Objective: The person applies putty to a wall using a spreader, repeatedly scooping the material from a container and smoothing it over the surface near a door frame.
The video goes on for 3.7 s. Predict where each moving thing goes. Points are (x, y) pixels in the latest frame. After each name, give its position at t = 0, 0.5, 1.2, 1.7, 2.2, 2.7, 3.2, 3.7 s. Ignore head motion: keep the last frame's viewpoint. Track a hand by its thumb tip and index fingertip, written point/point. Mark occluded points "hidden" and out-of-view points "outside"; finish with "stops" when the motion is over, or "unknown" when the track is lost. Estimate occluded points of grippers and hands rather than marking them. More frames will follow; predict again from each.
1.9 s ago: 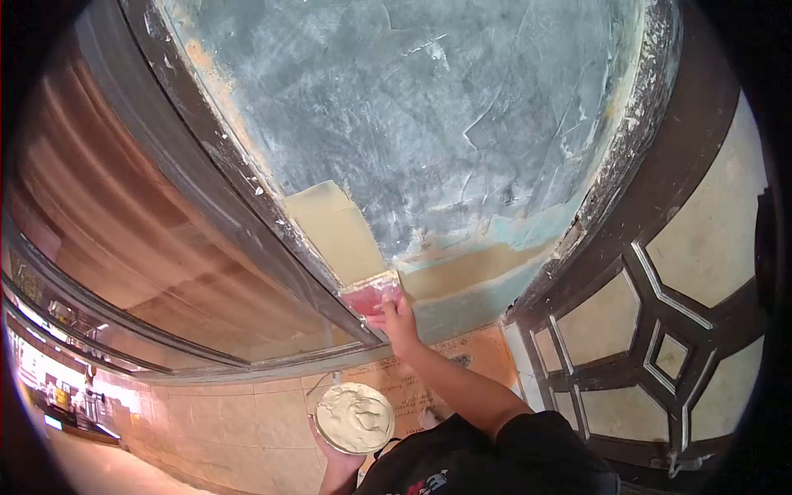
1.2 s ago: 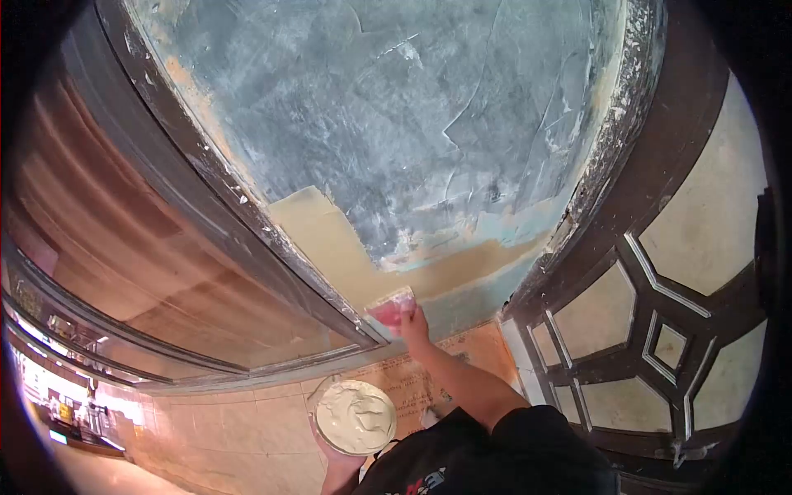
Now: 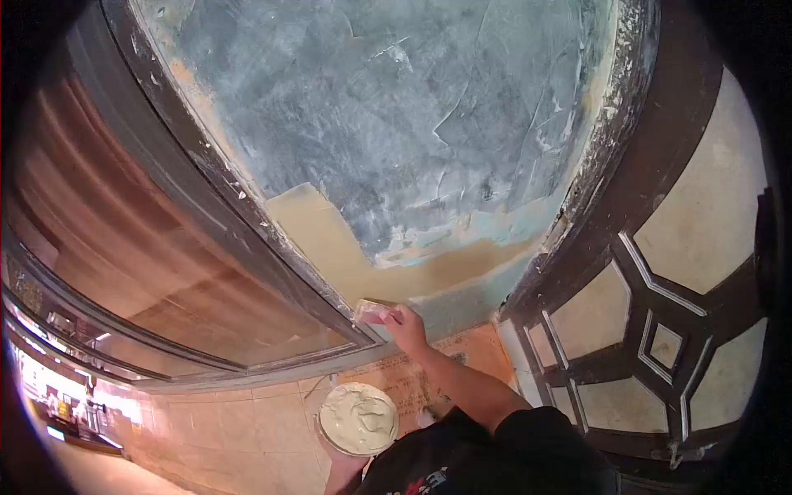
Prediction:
red plastic putty spreader: (375, 313) (492, 306) (488, 314) (472, 313) (458, 325) (452, 324) (438, 356) (422, 358)
round tub of cream putty: (358, 420) (386, 400) (439, 378) (433, 383) (387, 379) (365, 375) (362, 369) (394, 374)
left hand: (317, 417)/(342, 394) (380, 418)/(375, 381) (369, 393)/(418, 343) (370, 417)/(405, 345) (357, 432)/(348, 357) (338, 437)/(320, 357) (348, 426)/(332, 357) (375, 435)/(367, 353)
right hand: (390, 314)/(393, 314) (507, 306)/(507, 310) (518, 314)/(517, 304) (522, 321)/(516, 328) (500, 348)/(491, 350) (484, 347)/(476, 349) (462, 374)/(460, 375) (452, 343)/(444, 340)

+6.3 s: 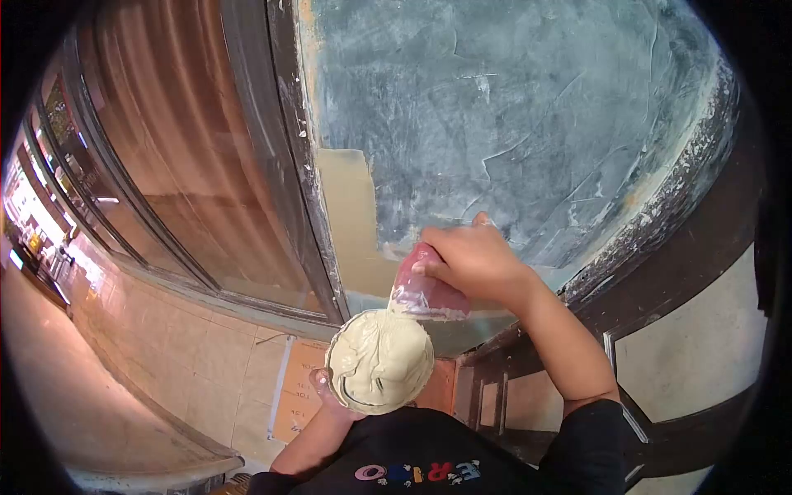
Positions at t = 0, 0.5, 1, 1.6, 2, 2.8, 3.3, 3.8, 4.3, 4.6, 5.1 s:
red plastic putty spreader: (424, 288) (442, 281) (457, 292) (430, 275) (394, 283) (443, 268) (460, 277) (454, 357) (485, 332) (506, 310) (506, 311)
round tub of cream putty: (379, 361) (353, 342) (355, 341) (357, 338) (378, 350) (375, 338) (368, 335) (371, 345) (396, 367) (401, 375) (417, 376)
left hand: (319, 372)/(381, 322) (297, 361)/(343, 308) unknown
right hand: (424, 268)/(438, 251) (468, 306)/(466, 286) (469, 313)/(483, 293) (452, 313)/(455, 320) (424, 324)/(433, 326) (463, 305)/(460, 305) (476, 310)/(474, 303) (469, 352)/(465, 356) (499, 333)/(493, 335) (521, 309)/(512, 312) (520, 313)/(513, 313)

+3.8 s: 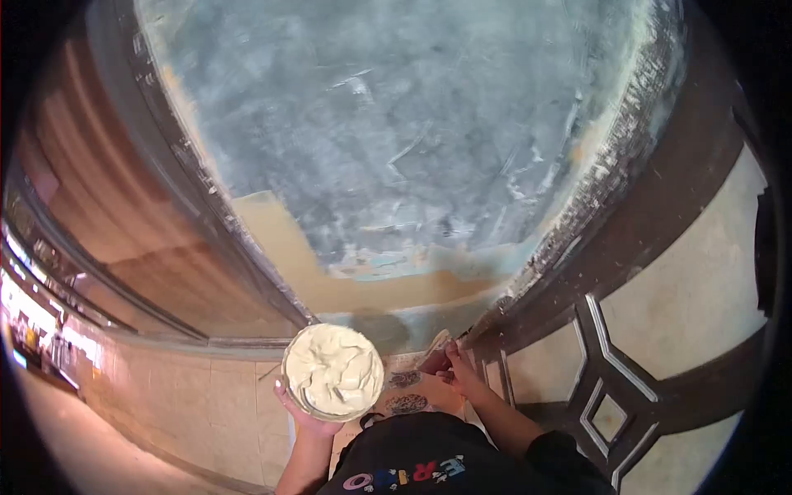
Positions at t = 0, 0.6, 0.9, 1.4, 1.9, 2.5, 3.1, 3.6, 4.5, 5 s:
red plastic putty spreader: (437, 354) (464, 321) (479, 294) (480, 294) (463, 310) (470, 294) (445, 296) (429, 293) (458, 306) (465, 316)
round tub of cream putty: (332, 372) (364, 387) (371, 394) (387, 391) (390, 391) (383, 395) (387, 399) (385, 402) (380, 401) (378, 400)
left hand: (272, 380)/(315, 341) (309, 387)/(346, 353) (316, 396)/(352, 362) (327, 392)/(366, 357) (337, 390)/(371, 359) (331, 398)/(365, 364) (334, 398)/(370, 366) (333, 407)/(369, 374) unknown
right hand: (449, 345)/(448, 349) (478, 318)/(472, 321) (494, 290)/(486, 294) (494, 294)/(488, 294) (476, 310)/(471, 313) (486, 293)/(476, 294) (461, 289)/(456, 290) (446, 289)/(443, 290) (465, 304)/(475, 306) (478, 314)/(472, 319)

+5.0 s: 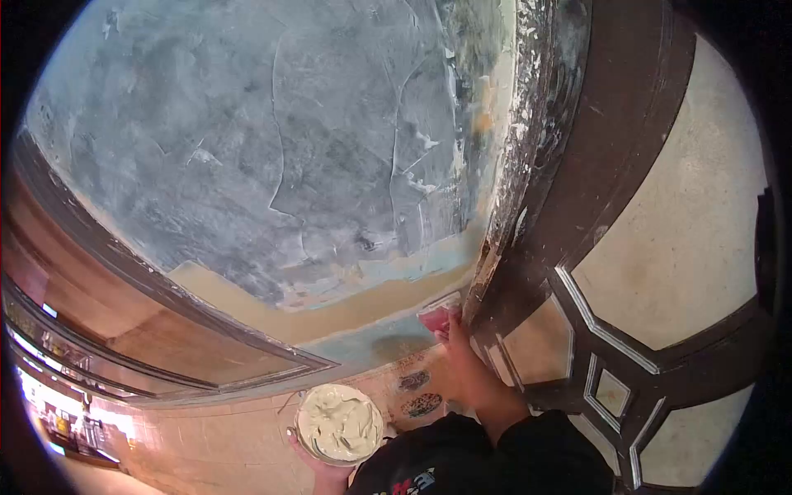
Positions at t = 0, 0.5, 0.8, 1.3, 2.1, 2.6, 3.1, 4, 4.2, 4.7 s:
red plastic putty spreader: (439, 314) (438, 322) (438, 338) (437, 371) (389, 372) (354, 384) (359, 376) (250, 382) (237, 390) (224, 396)
round tub of cream putty: (339, 424) (361, 416) (374, 404) (386, 392) (337, 409) (308, 418) (290, 419) (272, 426) (290, 426) (308, 430)
left hand: (290, 439)/(314, 400) (319, 430)/(337, 393) (323, 417)/(352, 383) (338, 413)/(360, 376) unknown
right hand: (451, 309)/(448, 315) (447, 316)/(442, 324) (430, 321)/(422, 334) (408, 350)/(405, 362) (377, 349)/(378, 343) (347, 366)/(351, 348) (363, 370)/(371, 353) (283, 399)/(278, 407) (269, 402)/(269, 411) (259, 411)/(257, 418)

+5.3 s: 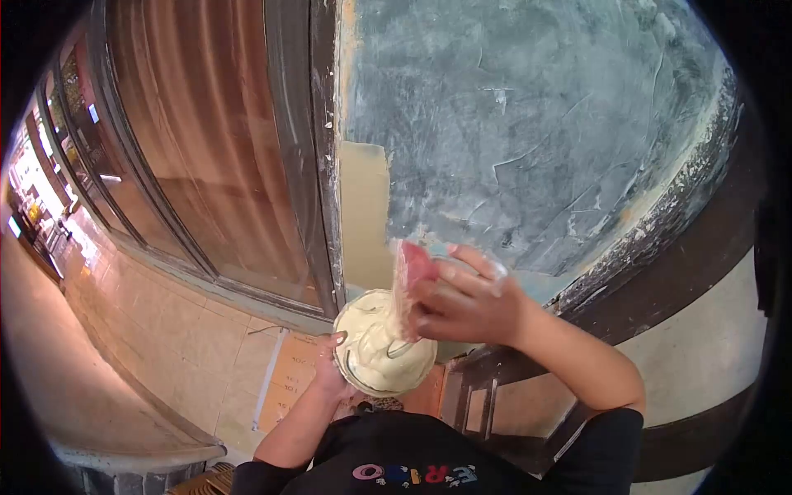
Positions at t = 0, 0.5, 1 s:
red plastic putty spreader: (410, 285) (406, 287) (399, 317)
round tub of cream putty: (384, 344) (381, 326) (375, 323)
left hand: (339, 332)/(377, 312) (340, 336)/(363, 306) (344, 348)/(361, 318)
right hand: (425, 311)/(430, 316) (413, 302)/(415, 306) (403, 301)/(413, 297)

